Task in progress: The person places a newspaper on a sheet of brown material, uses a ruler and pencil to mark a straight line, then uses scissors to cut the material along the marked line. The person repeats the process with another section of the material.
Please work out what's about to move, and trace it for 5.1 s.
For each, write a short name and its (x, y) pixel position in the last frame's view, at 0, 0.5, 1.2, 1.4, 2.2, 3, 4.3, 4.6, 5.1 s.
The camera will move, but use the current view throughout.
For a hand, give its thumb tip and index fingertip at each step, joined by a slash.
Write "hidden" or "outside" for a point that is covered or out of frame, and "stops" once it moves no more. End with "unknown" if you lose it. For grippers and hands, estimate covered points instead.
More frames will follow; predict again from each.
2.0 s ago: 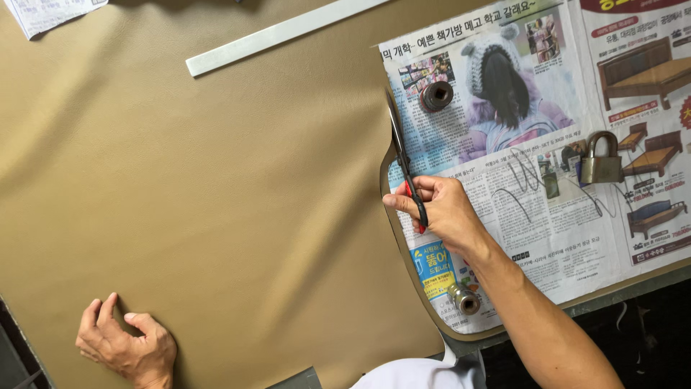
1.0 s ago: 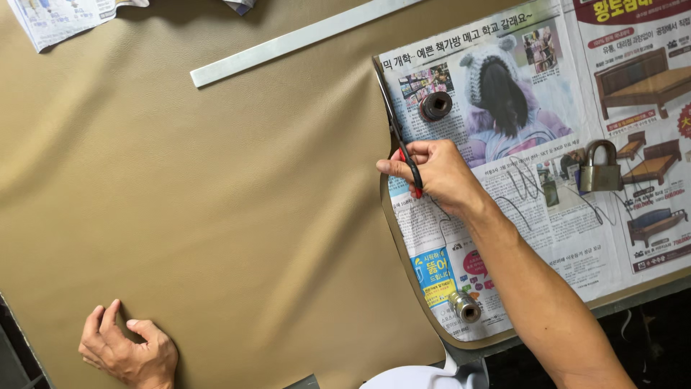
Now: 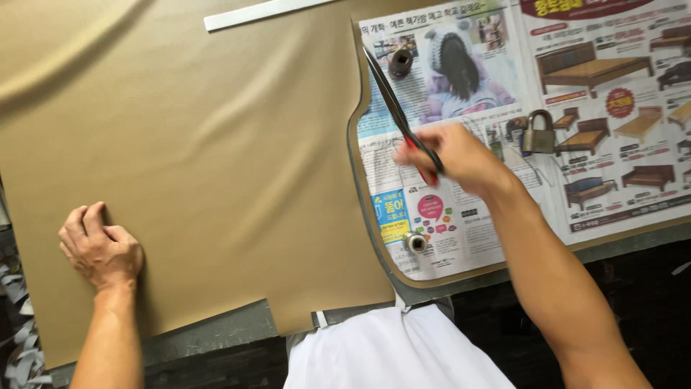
scissors with red and black handles: (404, 124) (603, 269) outside outside outside stops
long metal ruler: (270, 10) (270, 10) (270, 10) (270, 10) outside outside outside outside outside
left hand: (105, 238)/(100, 219) (169, 190)/(153, 169) (392, 157)/(382, 135) (397, 157)/(387, 140) outside outside outside outside outside
right hand: (397, 159)/(407, 164) (576, 292)/(573, 280) outside outside outside outside outside outside outside

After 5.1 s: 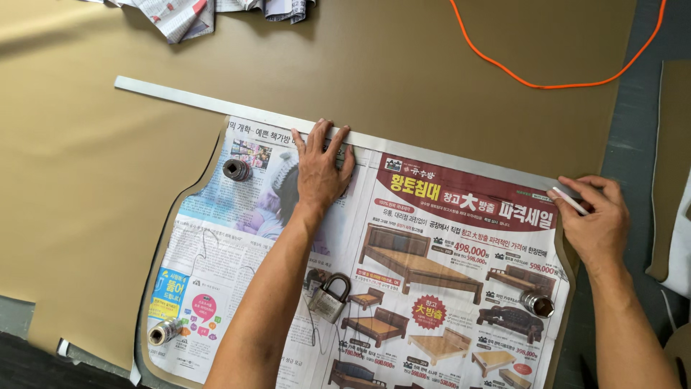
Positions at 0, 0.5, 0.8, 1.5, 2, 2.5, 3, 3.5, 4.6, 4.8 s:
scissors with red and black handles: outside outside outside outside outside outside outside outside (613, 328) (628, 366)
long metal ruler: (348, 137) (345, 134) (356, 134) (348, 136) (338, 133) (341, 132) (353, 99) (345, 102) stops
white marking pencil: (570, 201) (594, 172) (485, 147) (284, 98) (415, 136) (671, 239) (665, 342) stops
left hand: (350, 149)/(347, 127) (352, 148)/(348, 126) (354, 147)/(351, 125) (345, 143)/(334, 123) (345, 142)/(334, 129) (358, 141)/(349, 124) (351, 108)/(341, 93) (497, 233)/(507, 214) (563, 250)/(577, 218) (564, 248)/(577, 216)
right hand: (552, 195)/(563, 183) (582, 175)/(590, 164) (500, 156)/(494, 145) (309, 97)/(296, 99) (447, 143)/(432, 136) (682, 257)/(686, 241) outside outside (605, 356)/(580, 347) outside

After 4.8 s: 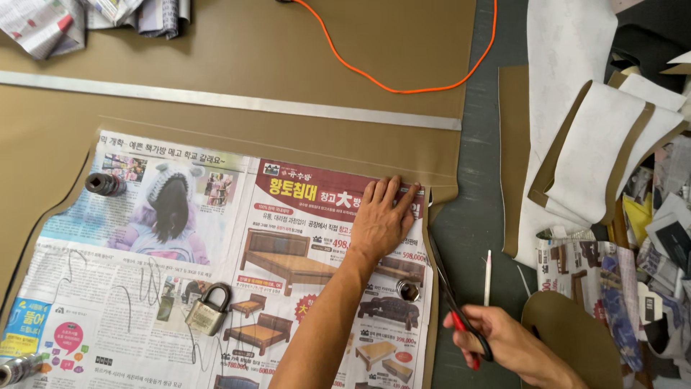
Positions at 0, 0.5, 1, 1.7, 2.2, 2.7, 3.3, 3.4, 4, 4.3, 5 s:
scissors with red and black handles: (453, 303) (436, 265) (433, 250) (433, 248) (429, 246) (447, 236) (491, 181) (488, 180) (480, 185) (481, 184) (465, 183)
left hand: (409, 213)/(415, 183) (412, 214)/(418, 186) (413, 215)/(422, 186) (414, 215)/(423, 185) (411, 220)/(420, 190) (414, 217)/(415, 191) (419, 217)/(425, 195) (419, 216)/(426, 194) (419, 218)/(426, 197) (419, 220)/(426, 198) (410, 222)/(418, 199)
right hand: (452, 333)/(449, 334) (432, 288)/(424, 291) (416, 274)/(418, 275) (410, 270)/(414, 272) (409, 266)/(413, 269) (448, 258)/(453, 267) (521, 211)/(511, 195) (515, 208)/(500, 193) (512, 210)/(497, 200) (507, 211)/(496, 202) (489, 210)/(484, 199)

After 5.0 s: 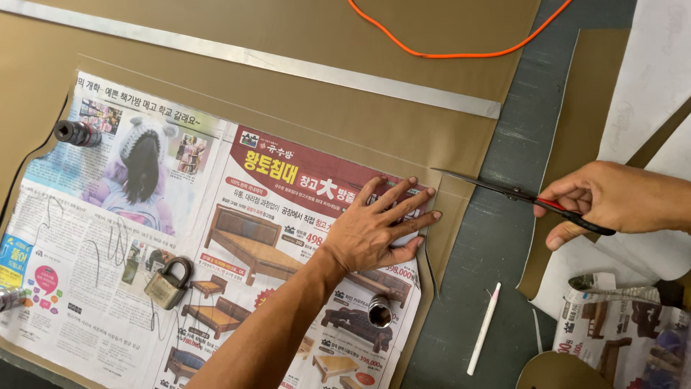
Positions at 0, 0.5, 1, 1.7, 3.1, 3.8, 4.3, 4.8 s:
scissors with red and black handles: (524, 197) (508, 190) (483, 182) (428, 171) (381, 160) (327, 142) (291, 130) (262, 116)
left hand: (420, 241)/(437, 214) (419, 242)/(433, 216) (418, 243)/(431, 217) (417, 246)/(432, 219) (296, 187)/(265, 152) (295, 185)/(261, 149) stops
right hand: (546, 245)/(548, 223) (529, 239)/(529, 214) (497, 232)/(506, 206) (440, 216)/(451, 194) (387, 203)/(397, 178) (336, 186)/(349, 167) (305, 170)/(319, 149) (270, 157)/(286, 130)

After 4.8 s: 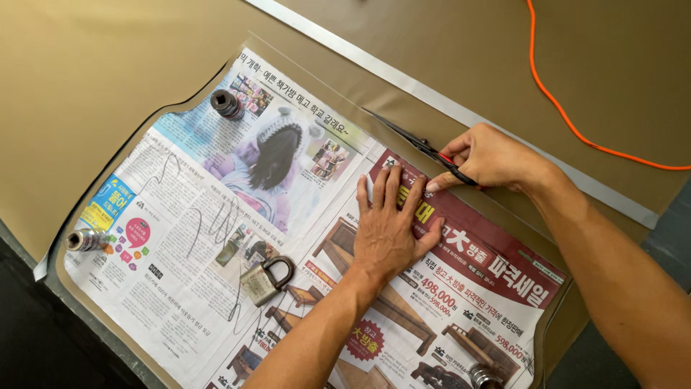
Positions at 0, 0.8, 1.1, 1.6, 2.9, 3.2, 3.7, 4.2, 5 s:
scissors with red and black handles: (426, 148) (413, 133) (424, 145) (392, 126) (318, 75) (308, 66) (305, 66) (266, 173) (150, 105)
left hand: (440, 223)/(419, 177) (422, 210)/(404, 169) (326, 139)/(309, 97) (325, 136)/(305, 91) (324, 132)/(300, 84) (325, 131)/(301, 84) (325, 132)/(300, 86) (293, 119)/(285, 87) (53, 150)/(45, 129)
right hand: (427, 190)/(435, 166) (423, 177)/(431, 158) (423, 184)/(434, 170) (379, 161)/(400, 152) (310, 105)/(333, 98) (305, 101)/(327, 93) (305, 103)/(324, 92) (232, 216)/(258, 204) (136, 110)/(146, 135)

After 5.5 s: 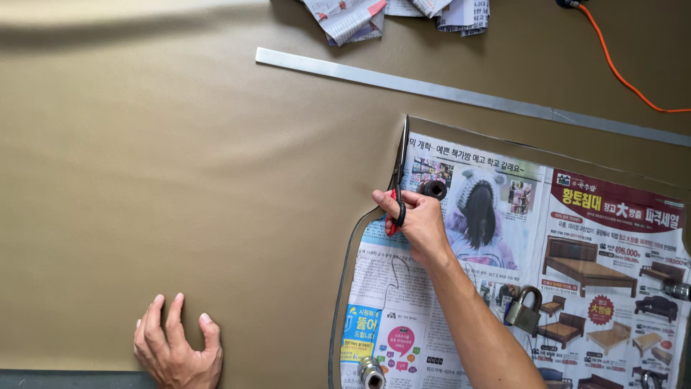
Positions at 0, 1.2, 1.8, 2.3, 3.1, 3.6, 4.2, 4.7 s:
scissors with red and black handles: (397, 182) outside outside (630, 361) (632, 350) (632, 350) hidden hidden
dark metal socket: (433, 190) (433, 190) (433, 190) (433, 190) (433, 190) (433, 190) (345, 170) (386, 175)
shiny chrome socket: (678, 291) (678, 291) (678, 291) (678, 291) (678, 291) (678, 291) (646, 284) outside
right hand: (377, 195)/(380, 203) outside outside outside/(653, 369) outside outside (637, 293)/(639, 278) outside

